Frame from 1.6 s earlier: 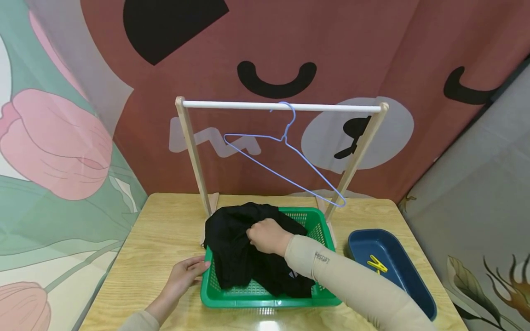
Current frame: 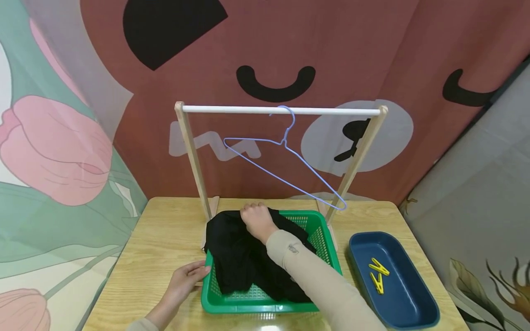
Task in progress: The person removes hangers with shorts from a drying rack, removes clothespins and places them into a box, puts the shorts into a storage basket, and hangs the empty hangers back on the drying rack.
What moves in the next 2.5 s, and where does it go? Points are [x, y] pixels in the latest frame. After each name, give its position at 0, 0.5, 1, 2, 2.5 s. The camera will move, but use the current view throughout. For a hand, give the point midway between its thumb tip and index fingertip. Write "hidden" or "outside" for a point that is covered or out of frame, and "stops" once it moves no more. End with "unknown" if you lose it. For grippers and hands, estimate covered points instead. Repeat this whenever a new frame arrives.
black shorts: [253, 255] [254, 254] [258, 253] [262, 254] [266, 263]
right hand: [248, 217] [248, 219] [257, 240] [271, 286] [277, 299]

